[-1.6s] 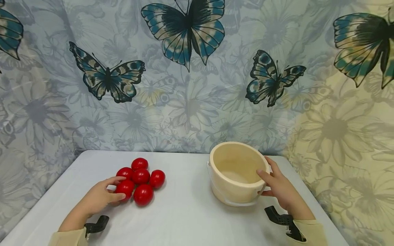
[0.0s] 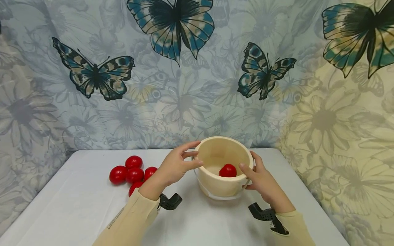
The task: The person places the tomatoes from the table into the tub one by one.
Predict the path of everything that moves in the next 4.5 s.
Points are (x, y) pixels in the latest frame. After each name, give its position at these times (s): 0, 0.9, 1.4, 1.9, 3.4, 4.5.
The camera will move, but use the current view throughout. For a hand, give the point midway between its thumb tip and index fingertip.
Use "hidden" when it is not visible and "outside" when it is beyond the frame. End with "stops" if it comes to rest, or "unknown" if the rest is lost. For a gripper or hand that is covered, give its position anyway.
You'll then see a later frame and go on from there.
red tomato: (134, 189) (134, 189) (138, 191) (151, 171) (204, 149) (223, 176)
left hand: (206, 153) (137, 189) (143, 189) (152, 166) (209, 147) (145, 171)

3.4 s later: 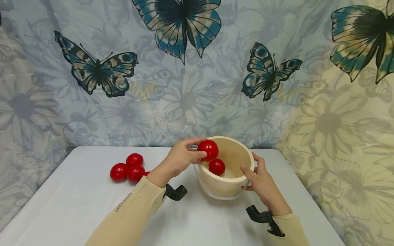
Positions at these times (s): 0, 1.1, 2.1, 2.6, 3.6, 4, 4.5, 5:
red tomato: (207, 150) (225, 177) hidden hidden hidden hidden hidden hidden
red tomato: (147, 174) (147, 174) (158, 184) (167, 183) (194, 158) (204, 156) (230, 183) (230, 183)
left hand: (213, 148) (147, 171) (161, 182) (168, 176) (193, 148) (205, 146) (209, 147) (197, 159)

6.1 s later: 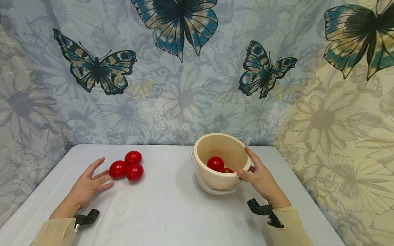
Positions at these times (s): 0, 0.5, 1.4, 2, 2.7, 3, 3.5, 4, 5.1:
red tomato: (118, 170) (118, 169) (114, 168) (112, 161) (160, 140) (179, 140) (205, 144) (228, 161) (228, 161)
left hand: (112, 166) (119, 165) (114, 163) (112, 156) (161, 136) (182, 135) (210, 140) (214, 142) (203, 159)

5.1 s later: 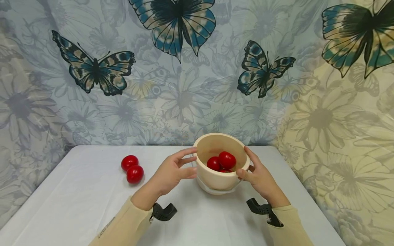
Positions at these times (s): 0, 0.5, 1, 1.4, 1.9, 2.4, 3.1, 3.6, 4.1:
red tomato: (135, 174) (135, 174) (135, 174) (135, 174) (136, 174) (145, 174) (162, 163) (179, 151) (197, 142)
left hand: (201, 159) (148, 180) (124, 185) (129, 178) (135, 172) (148, 171) (164, 160) (181, 148) (200, 138)

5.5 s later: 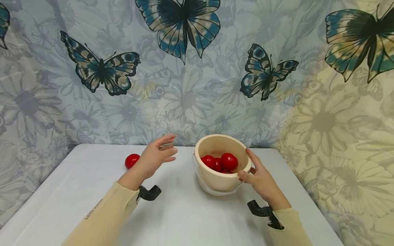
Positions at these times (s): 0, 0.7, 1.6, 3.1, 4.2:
red tomato: (132, 161) (132, 161) (132, 161) (165, 151) hidden
left hand: (180, 143) (116, 164) (129, 160) (166, 148) unknown

